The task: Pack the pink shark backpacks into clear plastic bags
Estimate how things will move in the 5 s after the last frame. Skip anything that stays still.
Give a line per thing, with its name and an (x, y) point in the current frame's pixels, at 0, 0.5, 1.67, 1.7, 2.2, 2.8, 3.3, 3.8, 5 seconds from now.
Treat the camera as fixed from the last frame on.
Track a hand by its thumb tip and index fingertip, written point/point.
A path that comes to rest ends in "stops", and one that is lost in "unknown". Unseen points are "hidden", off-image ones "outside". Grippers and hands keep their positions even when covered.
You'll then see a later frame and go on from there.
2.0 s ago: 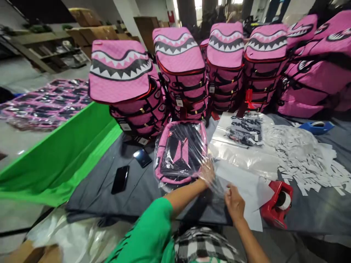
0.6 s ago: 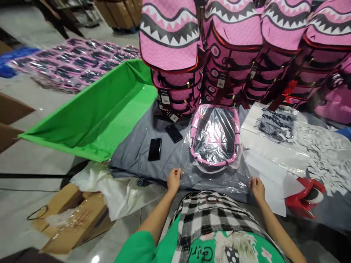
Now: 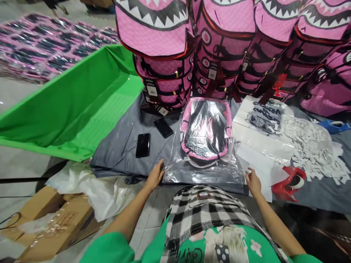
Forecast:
clear plastic bag: (205, 145) (205, 144) (206, 137) stops
left hand: (163, 169)/(164, 161) (163, 176)/(175, 172) (201, 163)/(198, 157) (203, 164)/(199, 159) (199, 157)/(196, 159) (201, 158)/(195, 159) (204, 160)/(197, 160) (202, 158)/(197, 160) (188, 157)/(186, 157)
right hand: (244, 171)/(245, 169) (244, 175)/(241, 174) (244, 158)/(239, 163) (244, 158)/(240, 163) (241, 158)/(239, 162) (303, 196)/(299, 199) (292, 192)/(291, 198) (268, 179)/(270, 189) (209, 161)/(212, 156)

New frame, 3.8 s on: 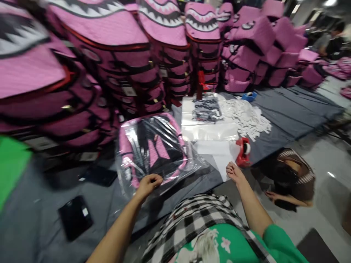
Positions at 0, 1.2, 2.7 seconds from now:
left hand: (163, 179)/(159, 183) (148, 187)/(146, 189) (144, 186)/(142, 190)
right hand: (228, 158)/(232, 164) (174, 176)/(175, 169) (238, 159)/(241, 167)

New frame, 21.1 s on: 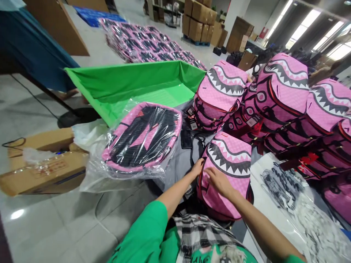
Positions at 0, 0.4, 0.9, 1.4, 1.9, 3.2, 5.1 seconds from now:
pink shark backpack: (226, 174) (226, 174) (228, 174) (225, 181) (220, 175) (276, 234) (265, 216)
right hand: (206, 179)/(202, 174) (205, 158)/(203, 158) (217, 214)/(214, 214) (251, 208)/(247, 208) (223, 234)/(224, 225) (312, 208)/(299, 204) (284, 188)/(289, 176)

